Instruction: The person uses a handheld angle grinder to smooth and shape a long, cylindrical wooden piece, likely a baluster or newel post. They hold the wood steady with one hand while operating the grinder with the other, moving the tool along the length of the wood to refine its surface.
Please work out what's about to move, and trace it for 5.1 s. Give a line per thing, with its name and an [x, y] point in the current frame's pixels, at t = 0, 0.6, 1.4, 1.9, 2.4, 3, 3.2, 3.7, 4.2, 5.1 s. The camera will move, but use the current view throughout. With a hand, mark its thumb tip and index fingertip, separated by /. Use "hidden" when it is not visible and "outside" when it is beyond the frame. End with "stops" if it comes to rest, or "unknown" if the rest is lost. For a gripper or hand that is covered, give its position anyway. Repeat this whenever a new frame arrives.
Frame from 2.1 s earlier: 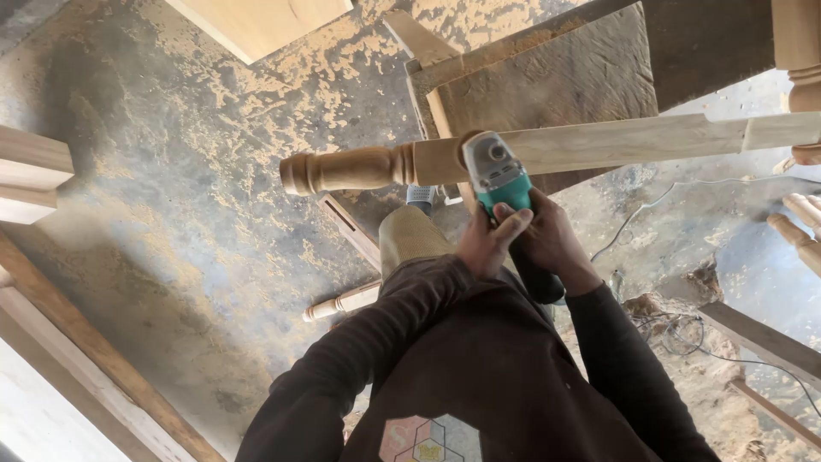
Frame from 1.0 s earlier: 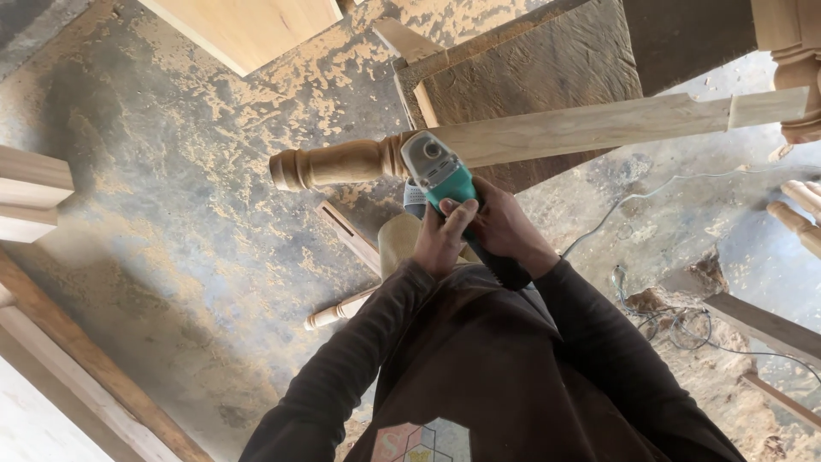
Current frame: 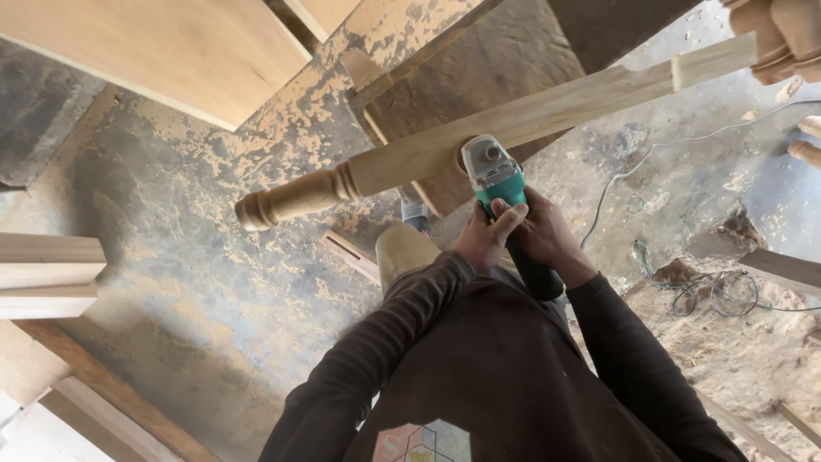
teal angle grinder: [505, 201] [596, 164] [545, 144] [579, 133] [590, 111] [582, 123] [579, 126] [564, 122] [566, 110] [540, 137]
long wooden post with turned end: [500, 128] [500, 128] [462, 123] [468, 121] [467, 114] [457, 109] [451, 111] [446, 112] stops
left hand: [521, 209]/[505, 195] [585, 176]/[545, 157] [431, 160]/[389, 121] [426, 162]/[390, 121] [417, 159]/[384, 121] [410, 159]/[372, 122] [405, 159]/[368, 121] [401, 161]/[362, 122] [404, 161]/[362, 123] [400, 156]/[360, 118]
right hand: [495, 203]/[504, 203] [593, 152]/[585, 159] [535, 143]/[537, 143] [574, 126]/[566, 135] [588, 105]/[573, 116] [578, 116]/[572, 125] [575, 121]/[569, 125] [561, 115]/[551, 128] [565, 104]/[552, 119] [536, 136]/[536, 137]

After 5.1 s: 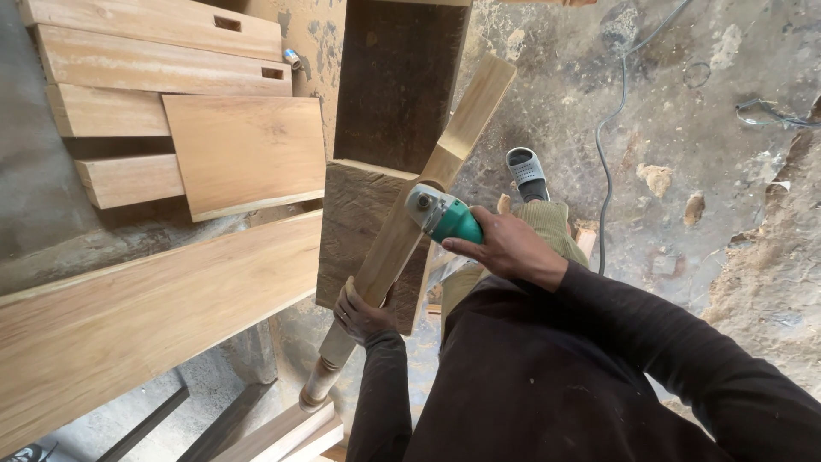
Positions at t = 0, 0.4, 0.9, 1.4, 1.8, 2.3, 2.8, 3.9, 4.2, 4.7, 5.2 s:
teal angle grinder: [462, 231] [511, 179] [578, 166] [589, 176] [561, 160] [524, 169] [474, 193] [463, 187] stops
long wooden post with turned end: [400, 236] [412, 220] [383, 248] [361, 277] [358, 261] [372, 227] [370, 209] [371, 214] stops
left hand: [395, 280]/[350, 278] [397, 270]/[350, 264] [397, 278]/[349, 256] [385, 278]/[355, 254] [367, 268]/[345, 264] [385, 255]/[341, 235] [387, 250]/[345, 233] [387, 253]/[343, 241] stops
right hand: [446, 245]/[468, 223] [491, 177]/[505, 172] [584, 147]/[570, 156] [615, 155]/[574, 165] [581, 141]/[548, 143] [517, 167]/[514, 158] [464, 186]/[464, 176] [452, 182]/[451, 164] stops

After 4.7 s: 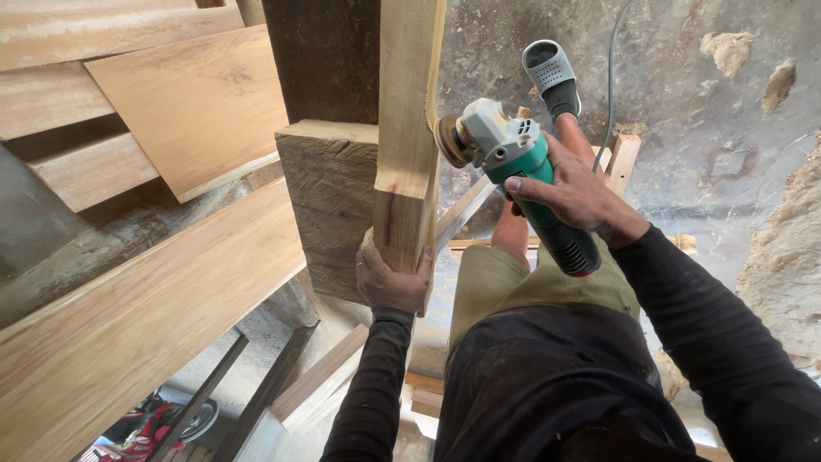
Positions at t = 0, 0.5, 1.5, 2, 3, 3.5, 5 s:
teal angle grinder: [526, 181] [531, 177] [550, 169] [640, 247] [563, 215] [559, 214] [551, 201]
long wooden post with turned end: [404, 203] [405, 203] [404, 199] [398, 219] [406, 250] stops
left hand: [428, 248]/[374, 233] [429, 249]/[375, 233] [429, 248]/[374, 222] [410, 245]/[371, 214] [428, 263]/[396, 226] stops
right hand: [510, 183]/[508, 141] [514, 177]/[514, 135] [531, 172]/[536, 123] [637, 257]/[615, 215] [533, 235]/[555, 203] [526, 236]/[550, 197] [522, 219]/[549, 190]

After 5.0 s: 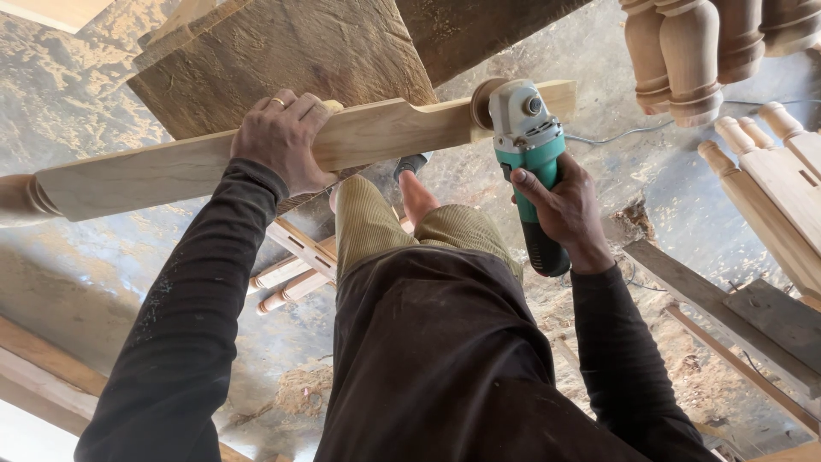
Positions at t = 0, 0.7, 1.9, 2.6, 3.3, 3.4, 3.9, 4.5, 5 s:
right hand: [513, 173]/[522, 165] [513, 170]/[522, 162] [512, 173]/[529, 159] [513, 178]/[524, 169] [516, 181]/[527, 172] [515, 182]/[527, 171] [520, 186]/[531, 170] [517, 192]/[536, 171] [515, 192]/[527, 179]

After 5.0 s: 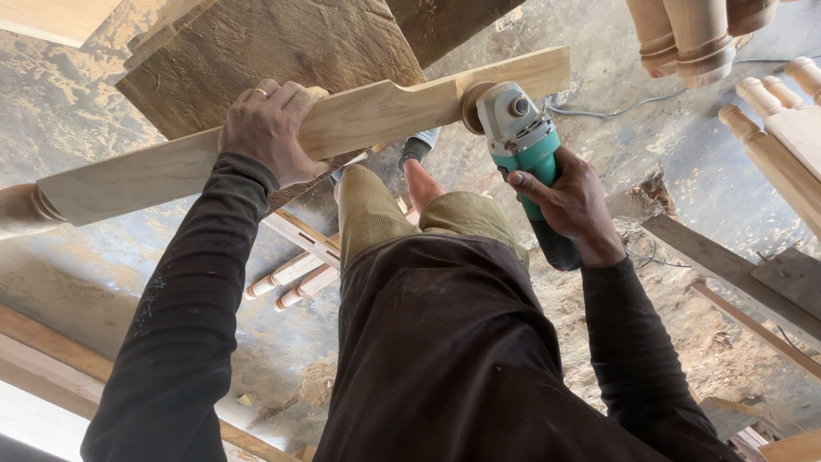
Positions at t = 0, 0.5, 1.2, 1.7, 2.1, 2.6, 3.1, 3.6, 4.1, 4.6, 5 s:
teal angle grinder: [531, 168] [534, 166] [529, 164] [528, 159] [529, 155] [528, 150] [533, 144] [533, 143] [529, 141] [540, 145] [530, 153]
right hand: [509, 177]/[524, 162] [509, 177]/[527, 157] [504, 175]/[522, 154] [503, 170]/[518, 151] [501, 168]/[521, 146] [502, 164]/[519, 141] [507, 155]/[523, 137] [503, 157]/[524, 133] [505, 152]/[523, 134] [514, 154]/[534, 138] [507, 161]/[524, 150]

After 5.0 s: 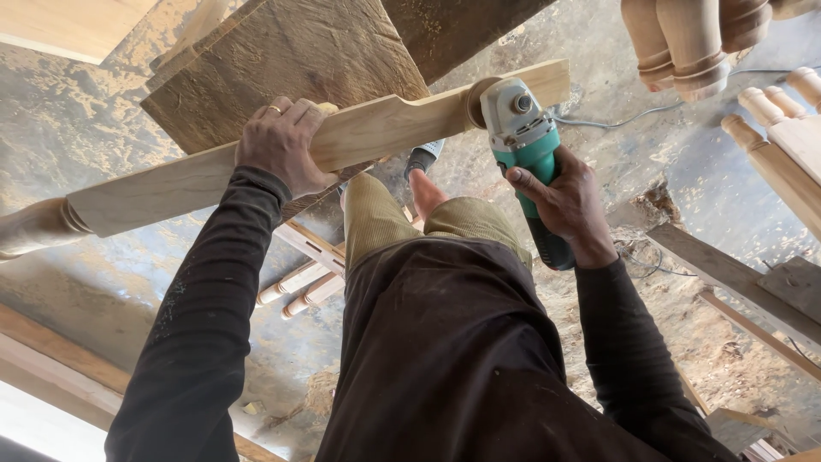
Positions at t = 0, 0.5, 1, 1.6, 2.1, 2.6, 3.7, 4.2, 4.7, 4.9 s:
teal angle grinder: [530, 166] [529, 178] [530, 178] [527, 168] [532, 161] [612, 171] [510, 198] [398, 240] [289, 272] [249, 284]
long wooden post with turned end: [328, 141] [329, 141] [330, 140] [330, 140] [329, 142] [304, 157] [313, 148] [249, 199] [243, 191] [243, 191]
left hand: [333, 171]/[323, 114] [334, 171]/[323, 113] [333, 170]/[326, 110] [332, 168]/[324, 111] [332, 169]/[328, 109] [343, 161]/[340, 121] [236, 226]/[188, 203] [233, 257]/[181, 232] [281, 293]/[300, 260] [249, 290]/[273, 268]
right hand: [508, 173]/[525, 163] [506, 184]/[520, 167] [500, 190]/[528, 170] [502, 174]/[519, 162] [508, 165]/[527, 153] [592, 158]/[603, 155] [499, 198]/[503, 181] [372, 236]/[402, 227] [266, 286]/[292, 256] [227, 309]/[246, 276]

